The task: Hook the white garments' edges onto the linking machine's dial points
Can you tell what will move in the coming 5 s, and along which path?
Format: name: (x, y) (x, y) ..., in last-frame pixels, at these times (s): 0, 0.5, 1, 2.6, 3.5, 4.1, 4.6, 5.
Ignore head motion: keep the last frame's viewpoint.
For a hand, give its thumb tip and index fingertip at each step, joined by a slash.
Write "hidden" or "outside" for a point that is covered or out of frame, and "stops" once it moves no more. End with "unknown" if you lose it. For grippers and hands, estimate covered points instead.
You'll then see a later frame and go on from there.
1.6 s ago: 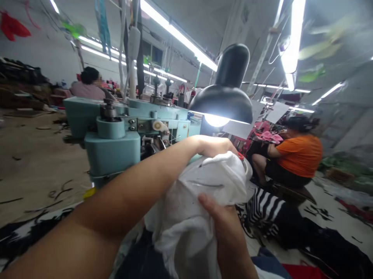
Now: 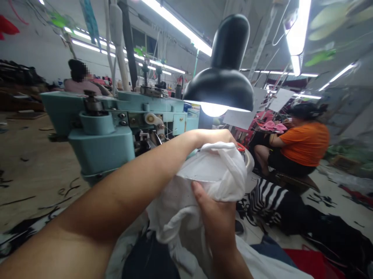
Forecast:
white knit garment: (189, 201) (191, 200) (205, 203) (209, 198) (208, 197) (209, 197) (217, 195) (232, 188)
left hand: (230, 159)/(230, 161) (236, 159)/(235, 162) (245, 161)/(240, 162) (252, 168)/(256, 164) (263, 166)/(265, 164) (266, 166)/(262, 162) (268, 163)/(262, 158) (267, 164)/(259, 161)
right hand: (196, 181)/(213, 163) (201, 183)/(211, 169) (224, 195)/(223, 175) (231, 193)/(228, 181) (230, 185)/(229, 177) (223, 182)/(226, 165) (233, 180)/(233, 172) (269, 169)/(267, 163)

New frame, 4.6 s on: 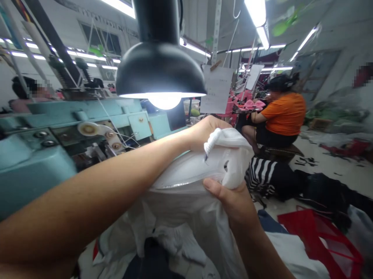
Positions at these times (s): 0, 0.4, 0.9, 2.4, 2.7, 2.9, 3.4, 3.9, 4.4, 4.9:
white knit garment: (189, 201) (210, 185) (206, 198) (200, 179) (212, 189) (208, 187) (211, 182) (213, 186) (214, 184) (215, 182)
left hand: (238, 151)/(233, 146) (239, 151)/(232, 149) (236, 153)/(230, 152) (235, 149)/(232, 148) (232, 153)/(235, 145) (235, 149)/(232, 144) (244, 147)/(236, 142) (243, 148)/(236, 143) (243, 144)/(237, 138) (241, 141)/(234, 137)
right hand: (204, 180)/(205, 169) (244, 155)/(243, 148) (231, 176)/(221, 164) (239, 157)/(232, 149) (233, 172)/(221, 165) (222, 174)/(210, 157) (221, 168)/(214, 156) (234, 163)/(230, 161) (225, 167)/(218, 160) (230, 159)/(222, 155)

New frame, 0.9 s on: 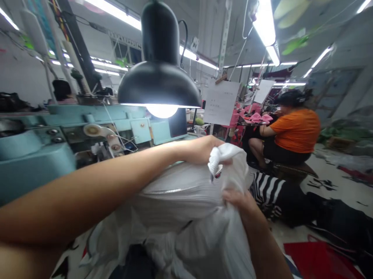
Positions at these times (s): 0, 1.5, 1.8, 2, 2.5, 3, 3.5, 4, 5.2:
white knit garment: (192, 211) (189, 190) (201, 202) (196, 199) (200, 195) (202, 199) (202, 197) (205, 194) (209, 193)
left hand: (229, 167)/(224, 165) (229, 163)/(226, 161) (226, 166)/(231, 158) (229, 163)/(227, 157) (238, 161)/(231, 156) (238, 163)/(232, 157) (238, 158)/(233, 152) (236, 155)/(230, 150) (236, 150)/(230, 148)
right hand: (220, 190)/(213, 177) (232, 171)/(228, 162) (225, 187)/(215, 178) (211, 187)/(205, 168) (212, 180)/(208, 167) (229, 177)/(226, 175) (216, 180)/(211, 172) (224, 172)/(217, 167) (224, 172)/(218, 168)

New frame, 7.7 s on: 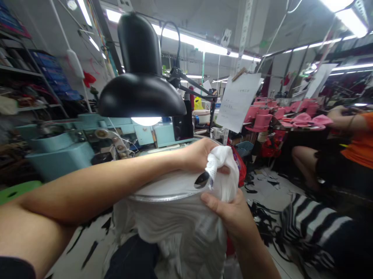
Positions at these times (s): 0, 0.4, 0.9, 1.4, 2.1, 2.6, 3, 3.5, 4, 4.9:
white knit garment: (181, 213) (183, 212) (185, 214) (184, 212) (184, 211) (182, 213) (181, 213) (175, 206) (176, 213) (157, 217)
red-handled scissors: hidden hidden hidden (216, 145) (216, 145) (216, 145) (216, 145) (216, 145) (209, 147) (219, 206)
left hand: (232, 177)/(224, 169) (231, 176)/(225, 169) (224, 175)/(219, 168) (225, 176)/(221, 175) (226, 183)/(222, 177) (226, 177)/(222, 172) (226, 179)/(221, 172) (189, 174)/(190, 169) (171, 175)/(173, 176) (190, 174)/(184, 172)
right hand: (203, 194)/(203, 186) (204, 194)/(203, 185) (224, 182)/(222, 178) (213, 189)/(211, 176) (211, 189)/(210, 178) (212, 187)/(211, 170) (211, 188)/(209, 174) (240, 161)/(241, 150) (208, 134)/(214, 134) (212, 212)/(227, 190)

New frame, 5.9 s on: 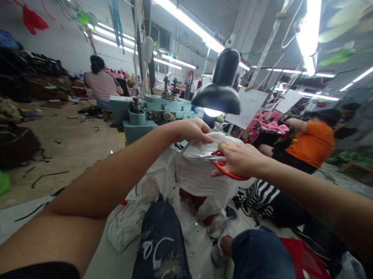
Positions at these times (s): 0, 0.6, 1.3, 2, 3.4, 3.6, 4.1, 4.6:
white knit garment: (201, 174) (199, 176) (199, 176) (202, 180) (209, 178) (212, 177) (204, 178) (203, 178)
red-handled scissors: (221, 162) (208, 155) (220, 140) stops
left hand: (215, 145)/(210, 144) (205, 131)/(204, 124) (177, 159)/(179, 162) (189, 161)/(192, 151) (211, 168)/(209, 175) (215, 166)/(213, 178) (196, 163)/(195, 168) (196, 165)/(196, 169)
right hand: (210, 174)/(220, 157) (194, 159)/(208, 154) (188, 156)/(188, 159) (213, 153)/(211, 153) (233, 166)/(223, 175) (224, 163)/(223, 171) (216, 164)/(216, 174) (211, 163)/(208, 170)

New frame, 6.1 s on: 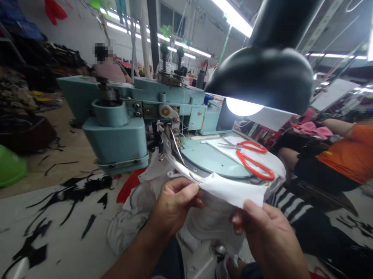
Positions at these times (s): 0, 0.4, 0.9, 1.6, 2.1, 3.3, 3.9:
white knit garment: (214, 211) (217, 211) (218, 210) (221, 216) (224, 215) (236, 211) (237, 211)
left hand: (202, 188)/(198, 194) (203, 188)/(197, 193) (202, 185)/(199, 194) (200, 189)/(204, 187) (205, 191)/(210, 190) (228, 200)/(232, 196) (232, 195)/(228, 181)
right hand: (245, 203)/(238, 221) (246, 199)/(238, 217) (246, 198)/(239, 213) (247, 204)/(245, 213) (265, 201)/(263, 207) (265, 194)/(262, 198) (263, 193)/(259, 197)

